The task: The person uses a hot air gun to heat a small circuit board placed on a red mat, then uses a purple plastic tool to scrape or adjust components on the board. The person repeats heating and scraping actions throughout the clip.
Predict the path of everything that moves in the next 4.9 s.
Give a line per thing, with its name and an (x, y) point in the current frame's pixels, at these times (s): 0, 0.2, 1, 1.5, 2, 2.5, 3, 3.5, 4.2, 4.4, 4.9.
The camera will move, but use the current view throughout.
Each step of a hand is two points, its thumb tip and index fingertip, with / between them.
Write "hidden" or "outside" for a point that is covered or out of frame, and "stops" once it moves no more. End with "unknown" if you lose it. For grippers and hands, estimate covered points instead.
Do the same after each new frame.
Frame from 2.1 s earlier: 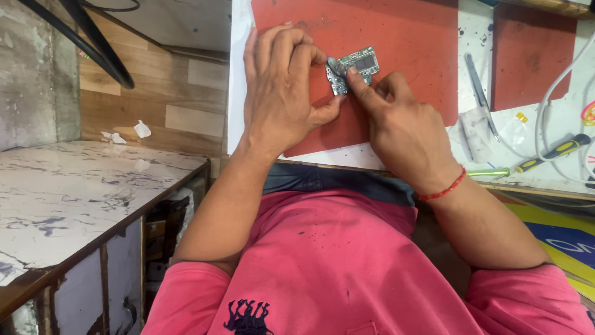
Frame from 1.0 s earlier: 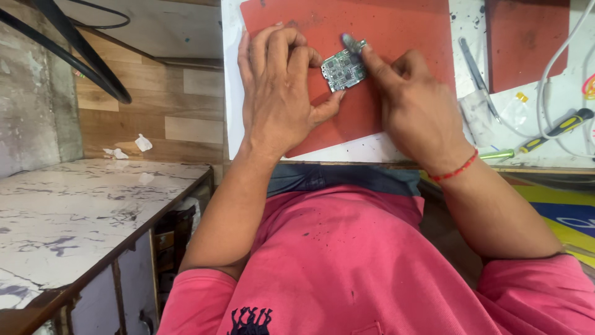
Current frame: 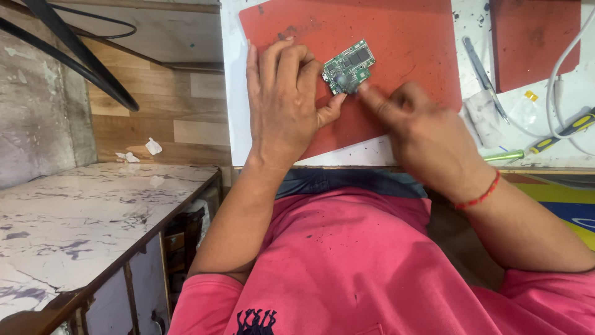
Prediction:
purple and teal toothbrush: (349, 84) (349, 79) (338, 76) (332, 89) (335, 65) (359, 47) (369, 77) (353, 58) (355, 60) (360, 71) (358, 79)
small green circuit board: (349, 67) (350, 68) (347, 66) (348, 70) (345, 70) (347, 74) (344, 69) (349, 69) (348, 81) (349, 94) (351, 87)
left hand: (337, 98)/(318, 68) (338, 99)/(319, 68) (342, 99)/(318, 68) (333, 104)/(311, 61) (337, 106)/(314, 64) (339, 107)/(316, 72) (335, 100)/(316, 74) (338, 103)/(315, 71) (338, 114)/(317, 86) (342, 118)/(320, 87) (344, 116)/(321, 84)
right hand: (395, 120)/(365, 89) (398, 117)/(366, 81) (390, 113)/(356, 84) (373, 112)/(343, 85) (376, 102)/(348, 72) (392, 88)/(367, 51) (401, 111)/(380, 80) (390, 100)/(363, 67) (392, 103)/(366, 67) (386, 109)/(363, 76) (385, 119)/(364, 86)

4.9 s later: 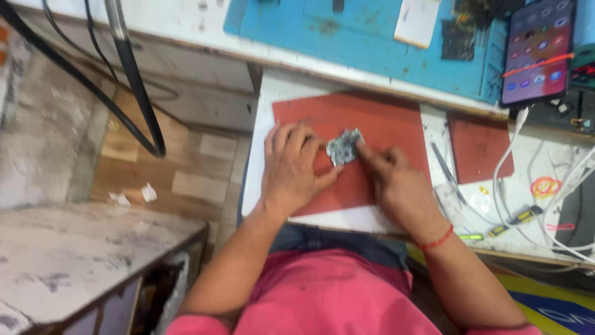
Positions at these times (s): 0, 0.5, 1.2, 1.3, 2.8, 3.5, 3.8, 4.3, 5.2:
purple and teal toothbrush: (351, 141) (350, 128) (346, 127) (335, 140) (337, 146) (389, 122) (383, 126) (403, 131) (391, 144)
black hot air gun: hidden hidden hidden hidden hidden hidden hidden outside (258, 156)
small green circuit board: (345, 147) (336, 146) (334, 143) (335, 141) (339, 140) (334, 154) stops
left hand: (338, 168)/(323, 142) (333, 162)/(319, 139) (334, 162)/(320, 139) (333, 161)/(319, 138) (334, 161)/(321, 133) (331, 161)/(308, 123) (180, 26)/(127, 15) outside/(163, 1) (282, 146)/(282, 139)
right hand: (370, 174)/(355, 148) (371, 168)/(352, 139) (368, 163)/(352, 136) (364, 166)/(344, 140) (366, 172)/(343, 146) (401, 133)/(390, 108) (390, 141)/(386, 120) (388, 136)/(400, 106) (339, 149)/(349, 115)

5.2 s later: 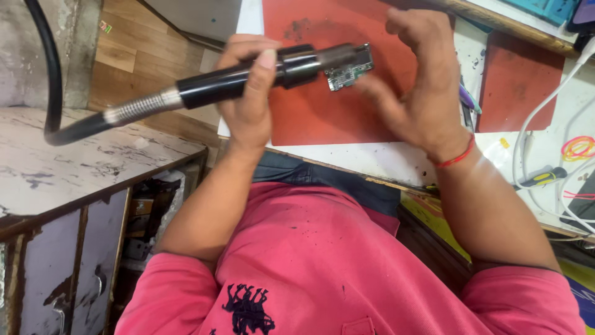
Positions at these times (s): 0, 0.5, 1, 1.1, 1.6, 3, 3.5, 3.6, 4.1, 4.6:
black hot air gun: (251, 77) (247, 84) (252, 99) (242, 89) (240, 81) (251, 86) (250, 89) (261, 101) (258, 100) (256, 102)
small green circuit board: (350, 69) (350, 69) (324, 66) (326, 70) (328, 73) (335, 65) (337, 60) (335, 57) (339, 57) (338, 61)
left hand: (283, 65)/(284, 57) (271, 81)/(271, 57) (274, 92)/(273, 71) (266, 80)/(265, 63) (267, 75)/(266, 62) (282, 83)/(274, 65) (284, 84)/(275, 67) (286, 88)/(278, 70) (285, 86)/(275, 67) (286, 91)/(279, 79)
right hand: (356, 83)/(380, 33) (372, 71)/(363, 41) (364, 72)/(361, 48) (364, 71)/(361, 46) (366, 71)/(361, 44) (373, 70)/(369, 43) (370, 74)/(364, 41) (367, 71)/(362, 42) (372, 69)/(371, 43) (371, 71)/(372, 43)

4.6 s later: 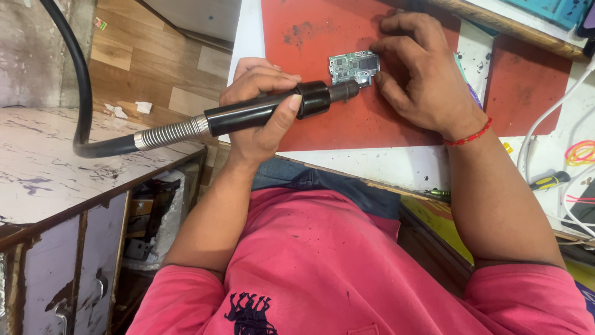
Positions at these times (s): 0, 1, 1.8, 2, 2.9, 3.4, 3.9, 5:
black hot air gun: (268, 109) (273, 111) (266, 109) (264, 99) (263, 99) (267, 110) (275, 113) (275, 123)
small green circuit board: (354, 70) (354, 70) (353, 69) (350, 70) (356, 70) (356, 70) (352, 71) (355, 89)
right hand: (381, 76)/(382, 49) (380, 76)/(381, 50) (380, 74)/(381, 49) (379, 77)/(378, 51) (385, 79)/(375, 50) (386, 76)/(379, 47) (379, 77)/(380, 51) (382, 94)/(380, 65)

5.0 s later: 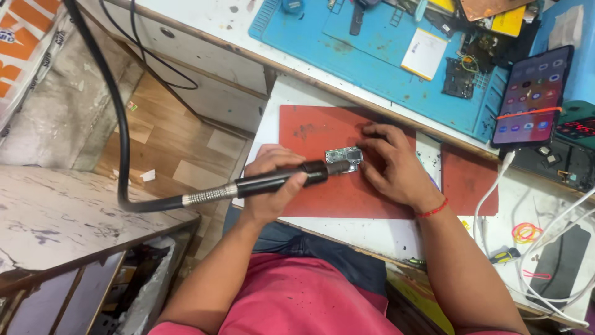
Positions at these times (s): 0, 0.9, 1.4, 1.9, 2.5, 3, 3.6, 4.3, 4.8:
black hot air gun: (283, 180) (276, 177) (274, 177) (279, 173) (268, 170) (258, 158) (282, 174) (275, 166) (277, 169)
small green circuit board: (344, 158) (345, 167) (342, 163) (344, 158) (344, 149) (341, 143) (345, 152) (340, 148) (336, 145)
left hand: (299, 169)/(294, 156) (295, 176)/(293, 163) (293, 170)/(288, 159) (297, 169)/(296, 156) (289, 164)/(287, 151) (287, 156)/(282, 143) (300, 167)/(294, 153) (298, 164)/(291, 147) (298, 162)/(290, 145)
right hand: (365, 163)/(362, 142) (367, 171)/(362, 148) (366, 165)/(361, 144) (366, 168)/(360, 144) (363, 153)/(363, 134) (360, 151)/(361, 134) (365, 160)/(361, 137) (360, 152)/(359, 131) (359, 151)/(358, 134)

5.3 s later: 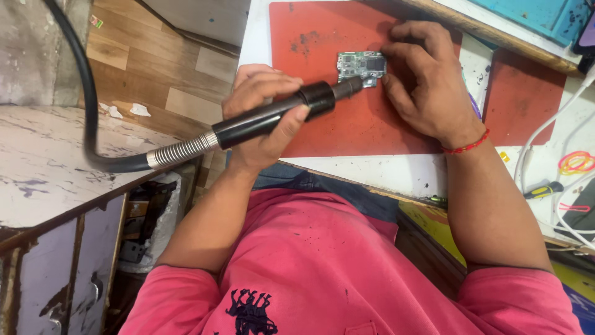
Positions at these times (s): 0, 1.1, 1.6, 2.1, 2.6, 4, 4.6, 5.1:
black hot air gun: (275, 114) (279, 109) (282, 111) (281, 112) (258, 101) (279, 113) (270, 102) (268, 99)
left hand: (299, 98)/(287, 79) (310, 105)/(301, 83) (308, 102)/(297, 80) (309, 99)/(296, 75) (285, 84)/(274, 69) (307, 103)/(295, 82) (301, 96)/(290, 78) (303, 100)/(292, 78)

